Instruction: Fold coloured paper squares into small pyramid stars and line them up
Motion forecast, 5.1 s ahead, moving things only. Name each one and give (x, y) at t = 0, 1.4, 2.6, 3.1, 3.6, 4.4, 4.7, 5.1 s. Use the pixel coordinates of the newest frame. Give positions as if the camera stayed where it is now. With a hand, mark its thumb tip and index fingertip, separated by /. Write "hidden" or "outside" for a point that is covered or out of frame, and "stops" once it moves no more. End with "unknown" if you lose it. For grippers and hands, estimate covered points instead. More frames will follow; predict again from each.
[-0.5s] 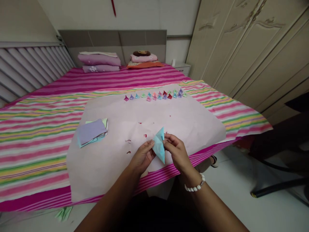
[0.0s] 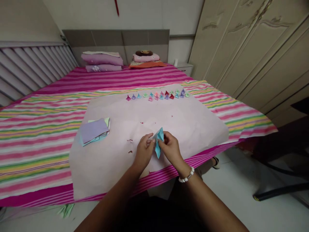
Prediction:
light blue folded origami paper: (158, 141) (154, 145) (151, 136) (152, 138) (151, 141) (151, 139) (151, 139) (151, 142)
left hand: (156, 139)/(154, 134) (151, 145)/(154, 135) (151, 140)/(150, 142) (150, 143)/(146, 134) (150, 142)/(152, 141) (151, 144)/(154, 141) (151, 144)/(150, 137) (151, 143)/(151, 140)
right hand: (158, 140)/(157, 137) (158, 142)/(153, 139) (153, 142)/(155, 142) (151, 144)/(154, 146) (151, 143)/(152, 148) (151, 145)/(151, 145) (152, 143)/(153, 144) (151, 143)/(154, 145)

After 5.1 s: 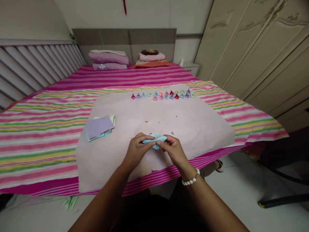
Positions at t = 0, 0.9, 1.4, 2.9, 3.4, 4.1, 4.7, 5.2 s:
left hand: (156, 142)/(155, 139) (150, 135)/(152, 137) (157, 142)/(156, 145) (154, 141)/(155, 138) (153, 140)/(154, 136) (157, 141)/(154, 134) (156, 139)/(157, 138) (154, 138)/(154, 131)
right hand: (156, 142)/(159, 144) (160, 138)/(160, 141) (161, 137)/(160, 139) (159, 138)/(160, 141) (156, 142)/(157, 142) (158, 140)/(158, 140) (160, 138)/(159, 137) (161, 136)/(160, 138)

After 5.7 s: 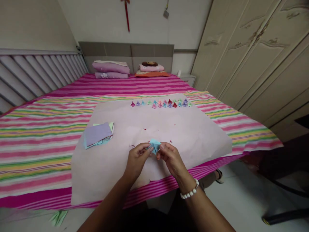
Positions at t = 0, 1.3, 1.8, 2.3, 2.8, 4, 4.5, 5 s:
left hand: (153, 148)/(153, 146) (157, 146)/(153, 154) (154, 146)/(151, 139) (153, 149)/(151, 146) (154, 150)/(153, 146) (154, 149)/(153, 150) (155, 151)/(154, 152) (153, 153)/(154, 146)
right hand: (159, 146)/(157, 148) (151, 154)/(151, 162) (152, 154)/(153, 161) (154, 154)/(153, 144) (156, 151)/(156, 142) (158, 151)/(155, 149) (154, 152)/(156, 145) (156, 151)/(158, 148)

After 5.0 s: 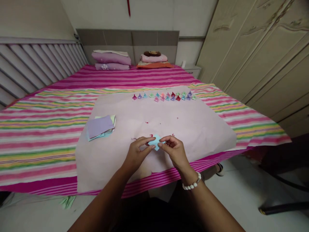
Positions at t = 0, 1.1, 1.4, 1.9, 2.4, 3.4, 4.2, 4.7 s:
left hand: (155, 146)/(156, 139) (151, 138)/(152, 140) (156, 143)/(155, 143) (154, 145)/(155, 141) (155, 145)/(153, 144) (154, 144)/(155, 139) (154, 141)/(155, 142) (156, 139)/(153, 146)
right hand: (158, 144)/(161, 141) (157, 143)/(158, 143) (158, 142)/(160, 142) (158, 142)/(158, 146) (159, 143)/(159, 146) (158, 143)/(157, 142) (155, 144)/(155, 147) (152, 147)/(154, 153)

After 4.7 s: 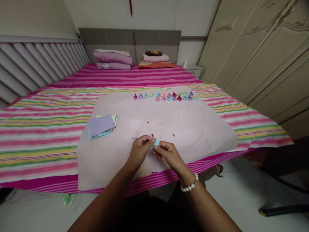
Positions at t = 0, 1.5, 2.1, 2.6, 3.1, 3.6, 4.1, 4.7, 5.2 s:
left hand: (157, 139)/(154, 145) (156, 143)/(152, 142) (154, 144)/(155, 143) (157, 144)/(154, 144) (157, 142)/(153, 135) (155, 142)/(156, 140) (156, 145)/(159, 142) (155, 144)/(157, 145) (155, 142)/(154, 145)
right hand: (153, 146)/(155, 153) (156, 144)/(158, 139) (158, 144)/(159, 142) (159, 144)/(157, 141) (156, 143)/(160, 133) (158, 143)/(161, 131) (157, 144)/(161, 137) (156, 144)/(156, 143) (156, 143)/(158, 146)

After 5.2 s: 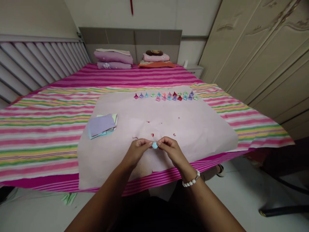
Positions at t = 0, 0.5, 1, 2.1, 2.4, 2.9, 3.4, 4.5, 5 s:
light blue folded origami paper: (154, 145) (151, 139) (147, 134) (144, 129) stops
left hand: (155, 142)/(154, 145) (148, 136)/(149, 139) (144, 135)/(146, 134) (143, 129)/(144, 129) (142, 128)/(143, 129) (142, 129)/(144, 130) (141, 129)/(143, 129) (140, 129)/(140, 127) (138, 131)/(142, 129)
right hand: (157, 142)/(158, 146) (153, 137)/(157, 141) (148, 131)/(151, 136) (145, 128)/(144, 129) stops

